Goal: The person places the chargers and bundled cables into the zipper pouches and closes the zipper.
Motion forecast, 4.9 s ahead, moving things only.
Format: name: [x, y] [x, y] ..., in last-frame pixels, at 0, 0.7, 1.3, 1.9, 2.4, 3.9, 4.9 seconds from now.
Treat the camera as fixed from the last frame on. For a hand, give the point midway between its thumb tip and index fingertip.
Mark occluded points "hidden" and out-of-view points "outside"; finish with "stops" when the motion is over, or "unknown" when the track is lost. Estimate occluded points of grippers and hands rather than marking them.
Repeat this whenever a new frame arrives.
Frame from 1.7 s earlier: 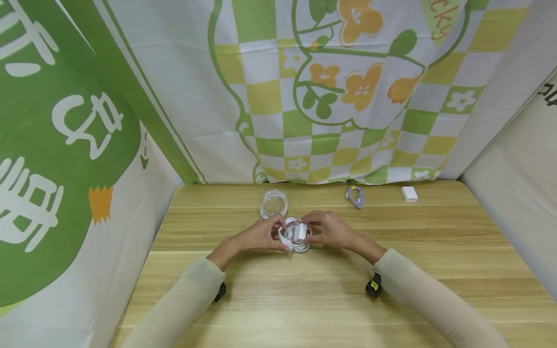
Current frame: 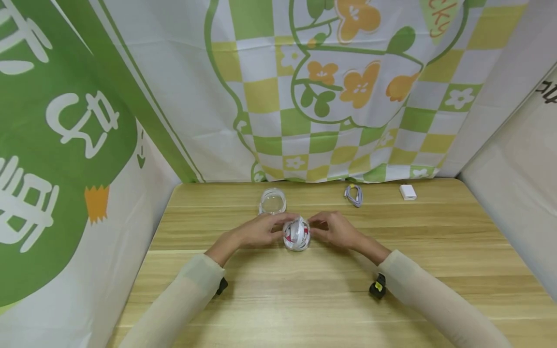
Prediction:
clear zipper pouch with white charger and cable: [297, 235] [297, 234] [297, 234] [298, 234] [298, 234] [307, 229] [308, 231]
left hand: [286, 224] [286, 225] [286, 227] [289, 225] [290, 225] [287, 229] [300, 228]
right hand: [301, 225] [299, 220] [297, 225] [299, 226] [299, 226] [308, 215] [314, 222]

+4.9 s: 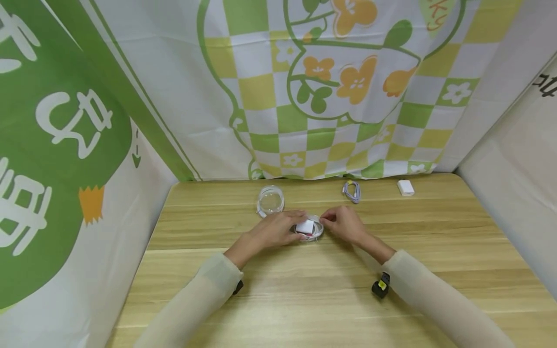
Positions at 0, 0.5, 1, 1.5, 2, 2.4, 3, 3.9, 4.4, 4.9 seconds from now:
right hand: [312, 220] [306, 216] [308, 216] [314, 224] [311, 232] [308, 235] [307, 235] [310, 232] [310, 232] [314, 228]

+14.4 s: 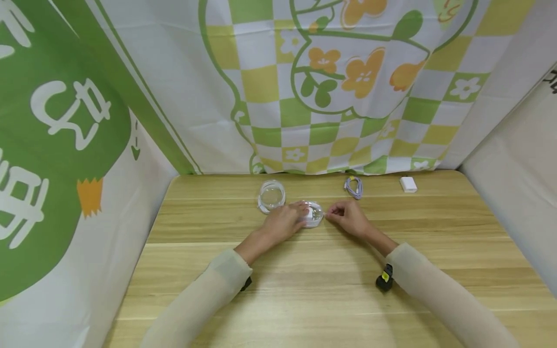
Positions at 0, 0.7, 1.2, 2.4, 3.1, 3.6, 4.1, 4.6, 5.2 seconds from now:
clear zipper pouch with white charger and cable: [309, 214] [306, 215] [305, 215] [306, 215] [305, 217] [307, 225] [308, 234] stops
left hand: [299, 215] [300, 220] [299, 220] [299, 218] [298, 220] [301, 230] [301, 239] [302, 237] [286, 203]
right hand: [318, 215] [310, 230] [310, 229] [312, 216] [312, 221] [314, 230] [315, 239] [320, 233] [333, 206]

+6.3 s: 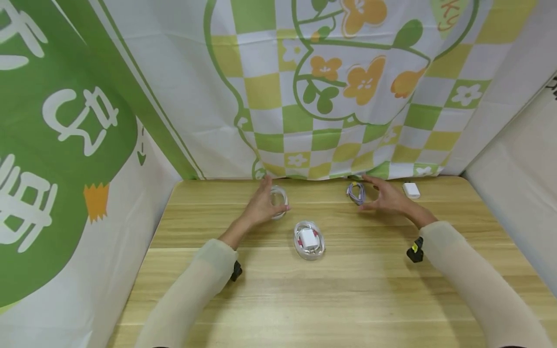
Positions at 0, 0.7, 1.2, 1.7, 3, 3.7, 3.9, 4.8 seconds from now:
coiled purple cable: [356, 193] [356, 193] [356, 192] [353, 193] [351, 195] [351, 195] [351, 196] [338, 193]
right hand: [351, 191] [349, 192] [348, 192] [345, 193] [341, 195] [340, 196] [339, 196] [328, 193]

